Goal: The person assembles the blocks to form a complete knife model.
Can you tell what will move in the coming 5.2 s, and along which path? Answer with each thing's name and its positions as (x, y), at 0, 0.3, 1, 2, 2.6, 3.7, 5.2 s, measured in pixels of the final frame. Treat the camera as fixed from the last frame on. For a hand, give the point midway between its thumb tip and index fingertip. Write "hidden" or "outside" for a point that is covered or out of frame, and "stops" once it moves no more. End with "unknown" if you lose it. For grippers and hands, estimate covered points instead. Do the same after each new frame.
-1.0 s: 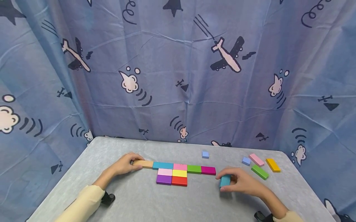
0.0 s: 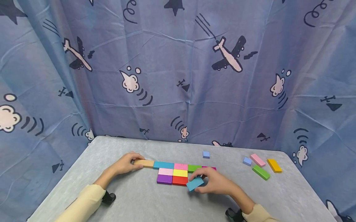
teal rectangular block: (195, 183) (184, 182) (170, 185) (163, 185) stops
right hand: (197, 185) (188, 184) (175, 186) (167, 186) (167, 188) (167, 188) (198, 178)

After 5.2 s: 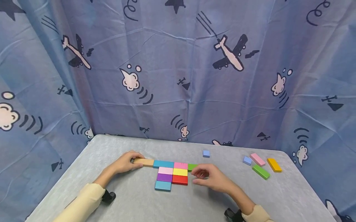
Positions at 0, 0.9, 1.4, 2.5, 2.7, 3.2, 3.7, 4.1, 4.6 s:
green rectangular block: (261, 171) (261, 171) (261, 171) (261, 171) (259, 172) (238, 173) (219, 178) (205, 183) (192, 186)
right hand: (198, 178) (257, 169) (267, 168) (267, 172) (264, 173) (244, 172) (225, 177) (212, 183) (200, 186)

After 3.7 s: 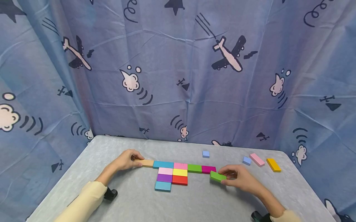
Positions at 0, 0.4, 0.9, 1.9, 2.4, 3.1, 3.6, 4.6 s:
green rectangular block: (219, 178) (205, 183) (192, 186) (179, 188) stops
right hand: (225, 177) (212, 183) (199, 186) (186, 189) (190, 188) (191, 187) (187, 187) (182, 186)

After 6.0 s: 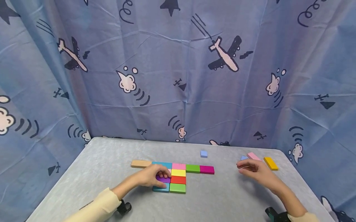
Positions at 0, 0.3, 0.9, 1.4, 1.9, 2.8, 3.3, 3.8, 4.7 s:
light pink rectangular block: (255, 158) (255, 158) (255, 158) (255, 158) (255, 158) (255, 155) (246, 155) (226, 164) (200, 174)
left hand: (175, 182) (175, 182) (175, 182) (175, 182) (175, 182) (172, 182) (167, 180) stops
right hand: (243, 167) (250, 163) (259, 156) (257, 155) (257, 157) (258, 155) (248, 155) (229, 164) (204, 175)

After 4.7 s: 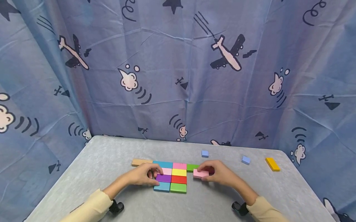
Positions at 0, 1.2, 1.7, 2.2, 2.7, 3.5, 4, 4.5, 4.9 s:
right hand: (205, 175) (203, 174) (204, 175) (202, 175) (216, 172) (259, 172) (275, 165) (279, 162) (279, 162)

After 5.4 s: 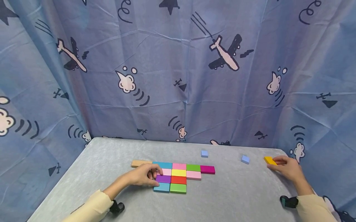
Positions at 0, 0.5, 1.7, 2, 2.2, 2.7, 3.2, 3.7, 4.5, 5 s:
orange-yellow rectangular block: (271, 163) (269, 165) (227, 176) (217, 180) (211, 182) (200, 181) (194, 181) stops
right hand: (276, 162) (274, 164) (233, 176) (223, 181) (216, 182) (206, 182) (201, 183) (200, 184) (205, 184) (205, 183)

